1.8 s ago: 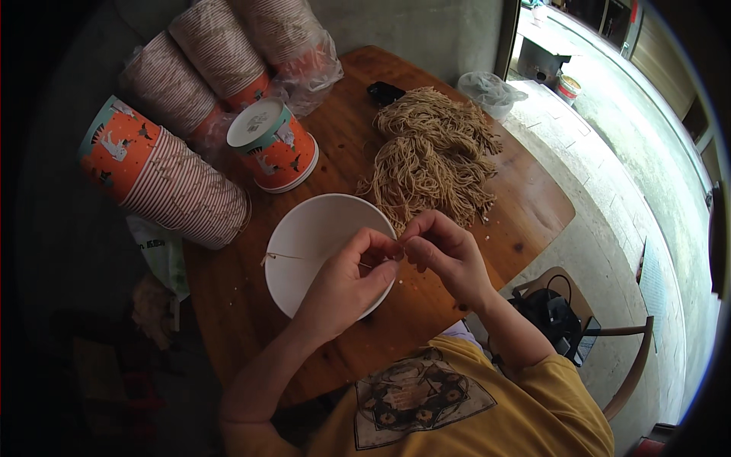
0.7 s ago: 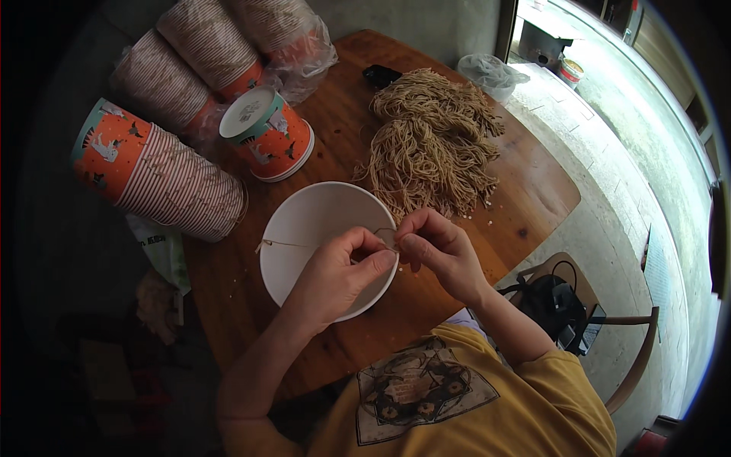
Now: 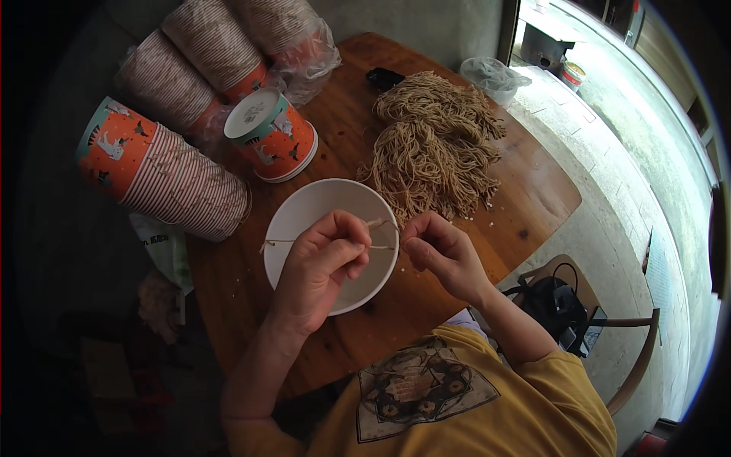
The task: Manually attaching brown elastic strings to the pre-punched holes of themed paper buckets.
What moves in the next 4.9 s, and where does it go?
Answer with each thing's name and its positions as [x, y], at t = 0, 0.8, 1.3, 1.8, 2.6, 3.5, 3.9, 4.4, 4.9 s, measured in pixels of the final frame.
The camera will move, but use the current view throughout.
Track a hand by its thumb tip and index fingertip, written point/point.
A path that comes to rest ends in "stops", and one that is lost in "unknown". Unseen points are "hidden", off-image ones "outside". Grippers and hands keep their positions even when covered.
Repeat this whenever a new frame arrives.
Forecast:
brown elastic string: [372, 247] [380, 209] [296, 243] [297, 239] [314, 230] [380, 209] [385, 205] [391, 207] [391, 201]
left hand: [359, 244]/[361, 237] [381, 207]/[375, 186] [382, 219]/[389, 219] [392, 212]/[391, 218] [396, 232]/[403, 230] [384, 214]/[401, 224] [388, 215]/[407, 223] [393, 220]/[411, 228] [395, 212]/[414, 219]
right hand: [409, 242]/[404, 240] [407, 216]/[407, 208] [398, 221]/[397, 215] [404, 208]/[390, 201] [371, 202]/[359, 199] [415, 231]/[414, 222] [409, 236]/[400, 219] [414, 229]/[417, 218] [418, 227]/[418, 216]

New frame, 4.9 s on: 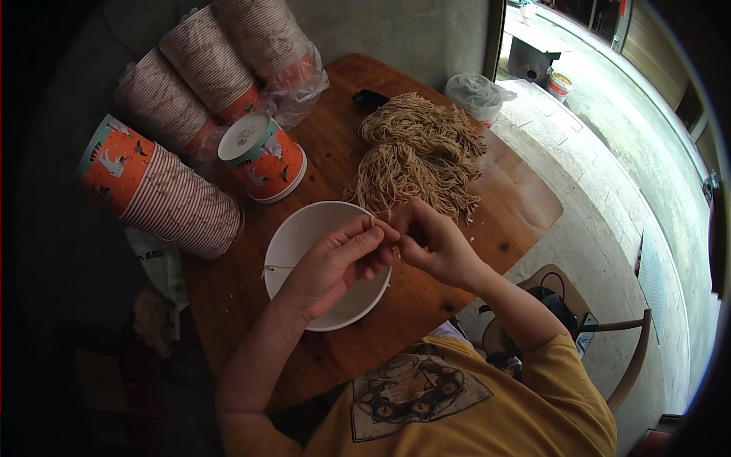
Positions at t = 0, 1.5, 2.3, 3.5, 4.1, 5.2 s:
brown elastic string: [372, 221] [292, 269] [297, 271] [294, 271] [294, 274] [300, 274]
left hand: [375, 231]/[393, 237] [393, 252]/[382, 218] [388, 254]/[386, 228] [381, 253]/[376, 237] [383, 265]/[378, 242] [384, 265]/[376, 258]
right hand: [398, 244]/[398, 234] [406, 244]/[385, 234] [416, 253]/[426, 249] [394, 254]/[399, 243] [393, 256]/[395, 247] [397, 265]/[402, 258]

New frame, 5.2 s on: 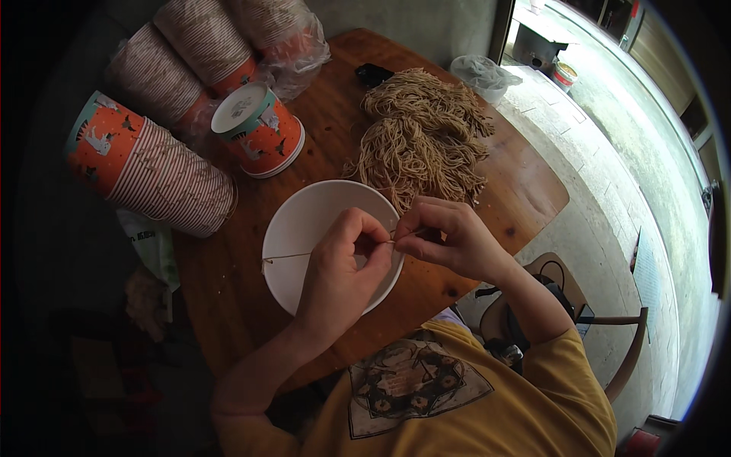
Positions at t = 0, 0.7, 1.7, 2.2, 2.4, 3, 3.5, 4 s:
left hand: [388, 246]/[380, 238] [389, 232]/[392, 232] [396, 231]/[402, 236] [396, 236]/[394, 239] [397, 237]/[394, 239] [398, 236]/[394, 238] [398, 236]/[398, 238] [396, 242]/[392, 235]
right hand: [402, 247]/[407, 239] [406, 238]/[408, 228] [412, 248]/[408, 232] [415, 232]/[413, 227] [411, 237]/[413, 231] [413, 239]/[415, 230] [412, 237]/[414, 225] [413, 230]/[411, 231]

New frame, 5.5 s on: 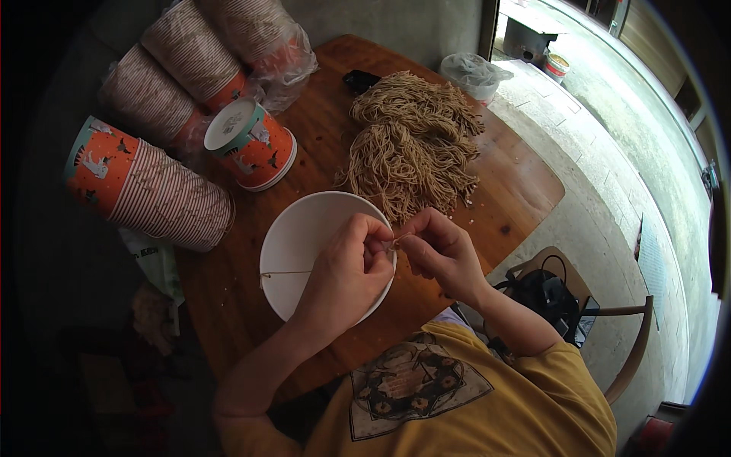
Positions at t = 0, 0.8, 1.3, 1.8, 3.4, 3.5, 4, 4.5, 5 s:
orange Halloween paper bucket: [320, 256] [320, 256] [320, 256] [320, 256] [320, 256] [320, 256] [320, 256] [326, 263] [337, 268]
brown elastic string: [297, 272] [299, 267] [300, 268] [297, 267] [296, 262] [296, 264] [295, 265] [388, 243] [352, 211]
left hand: [384, 255]/[381, 239] [391, 253]/[387, 239] [388, 252]/[383, 244] [387, 242]/[385, 235] [391, 235]/[387, 230] [390, 233]/[388, 230] [390, 237]/[384, 235] [362, 244]/[360, 237] [340, 222]/[328, 205]
right hand: [405, 237]/[404, 240] [402, 249]/[404, 245] [409, 249]/[410, 244] [414, 241]/[409, 244] [413, 243]/[410, 244] [412, 245]/[410, 247] [411, 257]/[411, 258] [444, 260]/[439, 263] [374, 203]/[376, 223]

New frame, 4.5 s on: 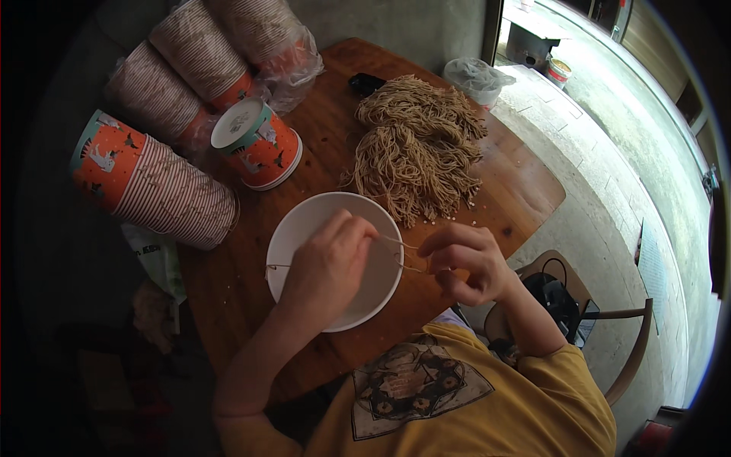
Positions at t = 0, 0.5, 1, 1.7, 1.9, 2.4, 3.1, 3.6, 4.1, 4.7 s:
orange Halloween paper bucket: [333, 260] [341, 267] [308, 267] [319, 308] [328, 316] [264, 336] [60, 109] [89, 150] [99, 162] [100, 155]
brown elastic string: [395, 241] [362, 208] [320, 210] [301, 246] [299, 249] [285, 323] hidden hidden hidden hidden
left hand: [370, 242]/[368, 235] [350, 218]/[339, 202] [386, 245]/[395, 242] [383, 283]/[383, 267] [382, 312]/[381, 299] [350, 318]/[346, 320] [51, 118]/[62, 100] [65, 176]/[79, 163] [86, 193]/[101, 176] [235, 209]/[240, 202]
right hand: [449, 260]/[444, 262] [384, 200]/[385, 220] [369, 176]/[370, 204] [335, 225]/[338, 249] [327, 189]/[323, 228] [255, 215]/[257, 249] [97, 133]/[124, 41] [104, 132]/[121, 95] [126, 142]/[137, 109] [248, 151]/[238, 115]

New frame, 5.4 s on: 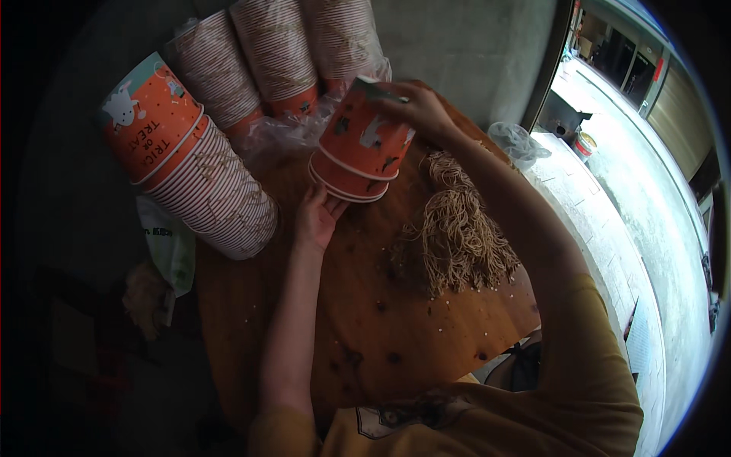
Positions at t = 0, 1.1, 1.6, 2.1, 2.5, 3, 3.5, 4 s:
orange Halloween paper bucket: [365, 129] [360, 152] [391, 164] stops
orange Halloween paper bucket: [349, 179] [282, 243] [307, 229] [328, 193] [313, 178] [324, 204] [322, 196] [322, 196]
orange Halloween paper bucket: [345, 197] [215, 275] [252, 261] [308, 248] [261, 275] [299, 295] [335, 285] [340, 293]
left hand: [320, 182]/[323, 172] [202, 266]/[209, 254] [236, 243]/[243, 229] [267, 210]/[274, 194] [224, 311]/[229, 298] [268, 330]/[267, 326] [341, 343]/[342, 334] [353, 347]/[357, 329]
right hand: [380, 104]/[378, 88] [342, 153]/[344, 128] [333, 209]/[315, 142] [333, 165]/[322, 118] [304, 140]/[293, 126] [321, 181]/[311, 151] [431, 266]/[432, 259] [461, 276]/[460, 270]

